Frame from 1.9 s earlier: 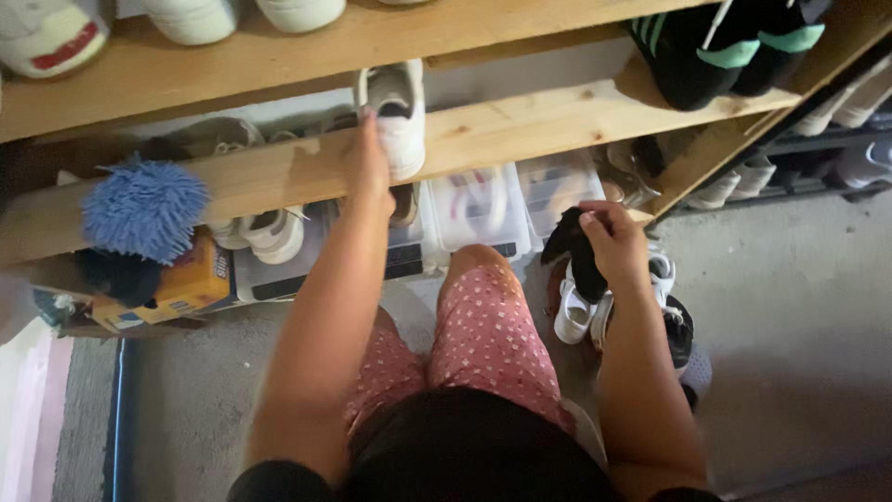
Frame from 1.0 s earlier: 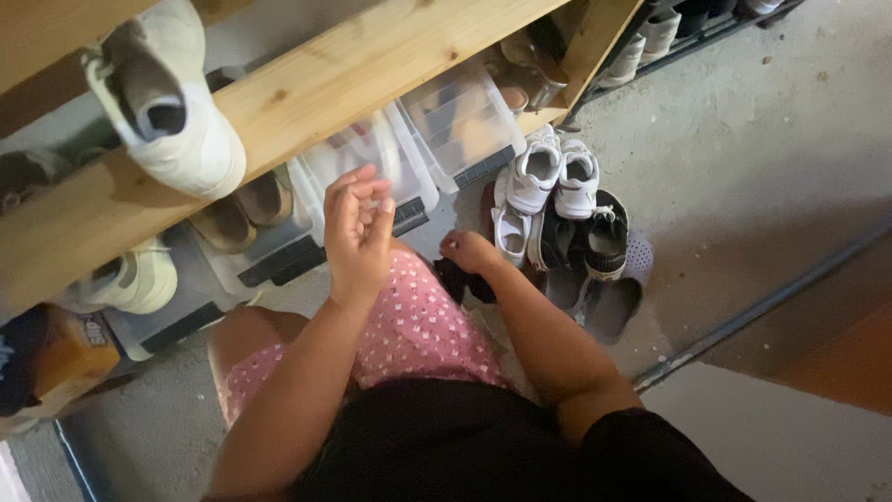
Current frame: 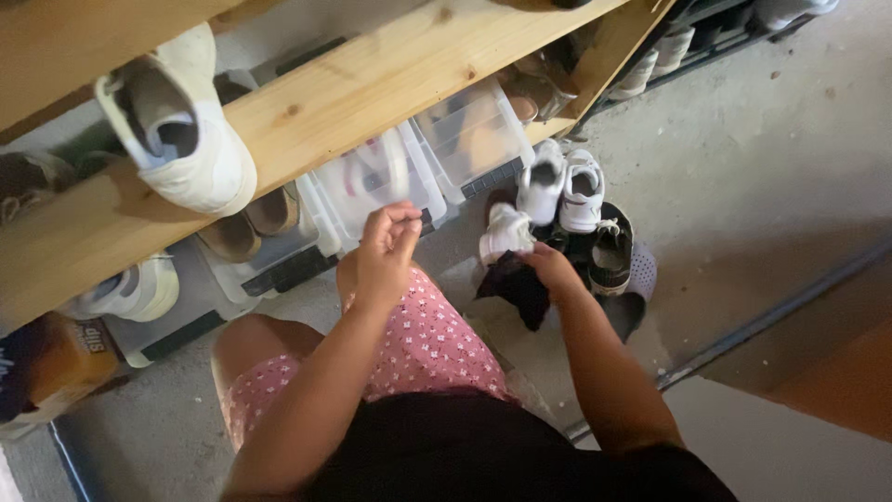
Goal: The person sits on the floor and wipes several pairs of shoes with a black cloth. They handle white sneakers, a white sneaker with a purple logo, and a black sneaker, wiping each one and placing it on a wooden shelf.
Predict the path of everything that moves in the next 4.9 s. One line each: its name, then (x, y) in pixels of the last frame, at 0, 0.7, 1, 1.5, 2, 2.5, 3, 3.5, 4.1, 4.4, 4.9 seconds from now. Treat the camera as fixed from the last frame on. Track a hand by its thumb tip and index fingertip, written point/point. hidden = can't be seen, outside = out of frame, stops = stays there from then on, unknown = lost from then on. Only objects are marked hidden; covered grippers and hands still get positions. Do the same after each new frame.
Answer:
white sneaker: (506, 236) (405, 306) (208, 369) (193, 351) (220, 337) (226, 310) (233, 304) (218, 269) (234, 309) (251, 261) (239, 291)
black cloth: (516, 287) (397, 411) (358, 404) (263, 160) (260, 156) (287, 219) (356, 255) (401, 324) (302, 134) (264, 264) (239, 267)
left hand: (416, 224)/(414, 212) (361, 300)/(383, 266) (248, 385)/(215, 306) (252, 358)/(211, 293) (253, 351)/(216, 289) (253, 343)/(223, 288) (244, 338)/(218, 282) (200, 323)/(212, 274) (245, 334)/(218, 283) (248, 331)/(217, 278) (258, 334)/(225, 280)
right hand: (517, 250)/(513, 246) (409, 387)/(403, 352) (391, 374)/(376, 328) (315, 213)/(299, 210) (313, 196)/(282, 187) (319, 248)/(285, 249) (374, 255)/(330, 234) (407, 309)/(374, 280) (342, 156)/(321, 143) (325, 278)/(290, 264) (284, 291)/(260, 276)

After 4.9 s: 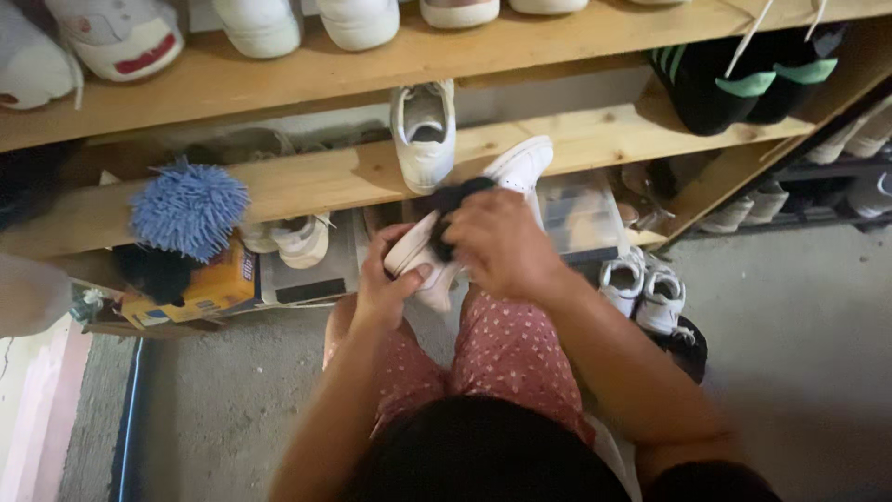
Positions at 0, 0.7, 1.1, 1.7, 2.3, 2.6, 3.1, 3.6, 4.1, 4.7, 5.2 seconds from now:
white sneaker: (467, 216) (485, 214) (464, 193) (452, 221) (434, 228) (441, 217) (437, 216) (436, 214) (442, 208) stops
black cloth: (454, 209) (545, 131) (526, 163) (538, 185) (505, 179) (528, 153) (472, 198) (504, 158) (517, 147) (541, 140) (523, 138)
left hand: (426, 270)/(410, 229) (453, 283)/(427, 211) (454, 247)/(417, 190) (401, 228)/(382, 217) (385, 232)/(363, 220) (385, 229)/(367, 218) (380, 231)/(358, 224) (379, 229)/(367, 224) (385, 221)/(364, 209) (380, 228)/(370, 220) (385, 231)/(364, 220)
right hand: (474, 235)/(467, 218) (552, 132)/(556, 127) (530, 183)/(536, 168) (544, 212)/(540, 189) (515, 212)/(511, 191) (547, 174)/(547, 157) (495, 224)/(497, 219) (511, 193)/(507, 180) (529, 171)/(529, 161) (552, 149)/(557, 142) (536, 159)/(537, 152)

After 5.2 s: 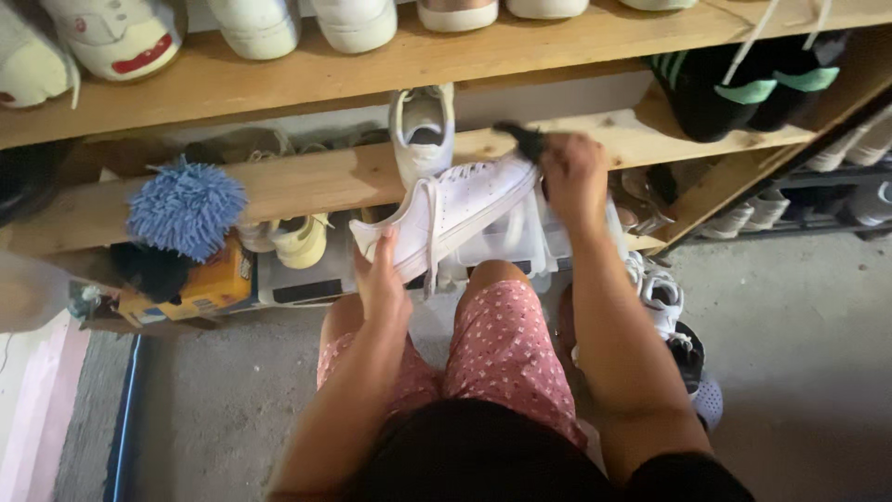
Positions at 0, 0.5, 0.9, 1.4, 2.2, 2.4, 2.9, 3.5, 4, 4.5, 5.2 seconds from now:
white sneaker: (446, 212) (440, 218) (449, 217) (454, 221) (423, 299) (409, 263) (436, 259) (410, 231) (433, 284) (458, 281) (432, 305)
black cloth: (527, 142) (523, 158) (509, 173) (522, 164) (553, 229) (546, 225) (528, 223) (420, 259) (440, 210) (448, 208) (469, 264)
left hand: (387, 233)/(366, 221) (386, 234)/(364, 223) (399, 234)/(381, 219) (397, 234)/(375, 214) (384, 293)/(382, 275) (354, 233)/(361, 231) (401, 235)/(419, 230) (362, 217)/(387, 220) (395, 236)/(413, 245) (393, 243)/(428, 238) (401, 253)/(411, 277)
right hand: (539, 163)/(540, 156) (523, 201)/(519, 183) (523, 200)/(516, 187) (537, 190)/(535, 191) (581, 213)/(548, 196) (576, 216)/(545, 193) (529, 242)/(538, 203) (425, 289)/(406, 260) (445, 235)/(432, 202) (464, 201)/(460, 185) (466, 247)/(474, 245)

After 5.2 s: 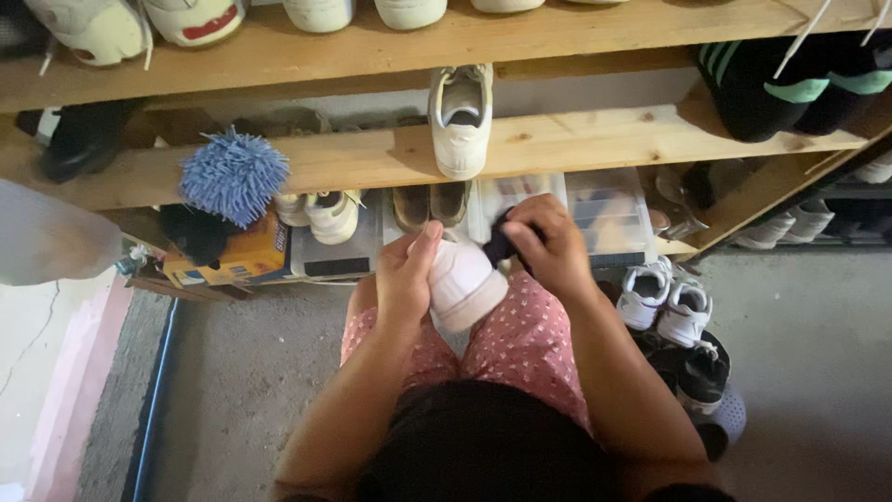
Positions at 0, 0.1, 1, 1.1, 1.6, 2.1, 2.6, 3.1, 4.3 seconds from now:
white sneaker: (461, 282) (457, 287) (445, 291) (440, 288) (434, 274) (426, 292) (416, 284) (408, 294) (388, 289)
black cloth: (502, 243) (479, 254) (480, 244) (445, 260) (429, 270) (451, 242) (446, 242) (480, 213) (555, 211)
left hand: (434, 228)/(442, 253) (431, 233)/(439, 256) (397, 266)/(408, 275) (404, 260)/(413, 283) (398, 271)/(407, 280) (369, 279)/(384, 279) (352, 273)/(363, 266) (311, 297)/(338, 305) (270, 280)/(308, 301)
right hand: (501, 225)/(508, 224) (489, 284)/(497, 269) (478, 252)/(482, 248) (471, 300)/(469, 294) (450, 322)/(456, 303) (461, 275)/(468, 271) (455, 274)/(463, 274) (483, 239)/(483, 247) (621, 178)/(601, 163)

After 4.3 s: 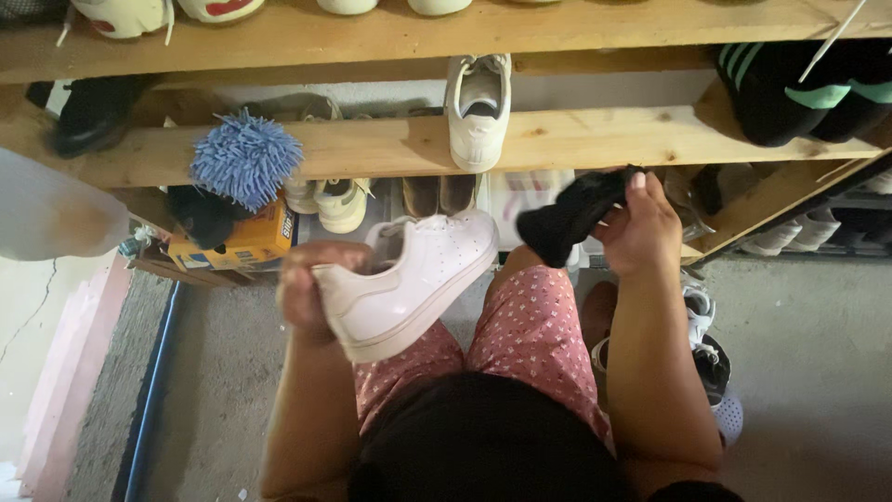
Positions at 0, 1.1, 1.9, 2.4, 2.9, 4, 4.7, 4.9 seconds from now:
white sneaker: (407, 283) (428, 279) (439, 254) (468, 248) (463, 292) (582, 131) (561, 111) (548, 102)
black cloth: (574, 215) (443, 281) (500, 240) (531, 222) (462, 208) (668, 255) (622, 264) (614, 260)
left hand: (292, 268)/(327, 292) (363, 253)/(401, 252) (377, 214)/(394, 216) (434, 209)/(449, 204) (405, 187)/(460, 182) (609, 216)/(605, 193) (583, 138)/(581, 100) (582, 198)/(573, 168)
right hand: (643, 184)/(624, 169) (479, 303)/(471, 289) (523, 212)/(513, 206) (568, 224)/(553, 199) (471, 251)/(470, 229) (701, 259)/(712, 243) (646, 261)/(649, 249) (642, 254)/(639, 241)

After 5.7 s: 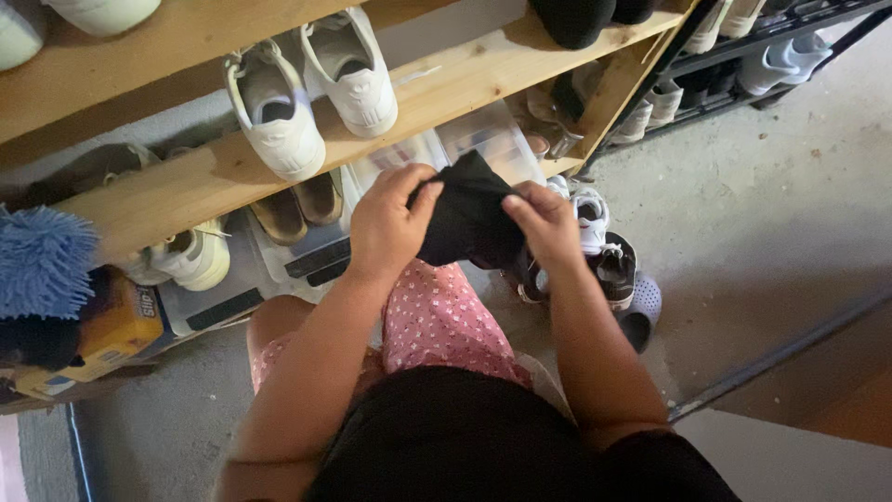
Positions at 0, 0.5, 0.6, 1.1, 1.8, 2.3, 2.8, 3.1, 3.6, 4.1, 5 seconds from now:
black cloth: (470, 213) (587, 201) (626, 186) (626, 216) (596, 240) (617, 256) (537, 309) (560, 173) (397, 157) (393, 237) (399, 156)
white sneaker with purple logo: (591, 219) (591, 219) (591, 219) (591, 219) (597, 192) (619, 180) (461, 218) (395, 255) (399, 285) (414, 274) (408, 270)
left hand: (438, 185)/(428, 177) (447, 176)/(436, 160) (451, 180)/(442, 168) (470, 185)/(466, 183) (489, 185)/(486, 185) (513, 215)/(513, 216) (438, 243)/(453, 245) (369, 301)/(354, 252) (360, 327)/(361, 267) (379, 301)/(372, 257) (352, 314)/(361, 260)
right hand: (507, 206)/(505, 202) (607, 208)/(612, 174) (649, 198)/(654, 166) (629, 207)/(634, 194) (586, 220)/(599, 195) (635, 229)/(649, 219) (528, 278)/(517, 251) (613, 150)/(599, 144) (414, 188)/(399, 166) (436, 253)/(411, 247) (446, 195)/(422, 180)

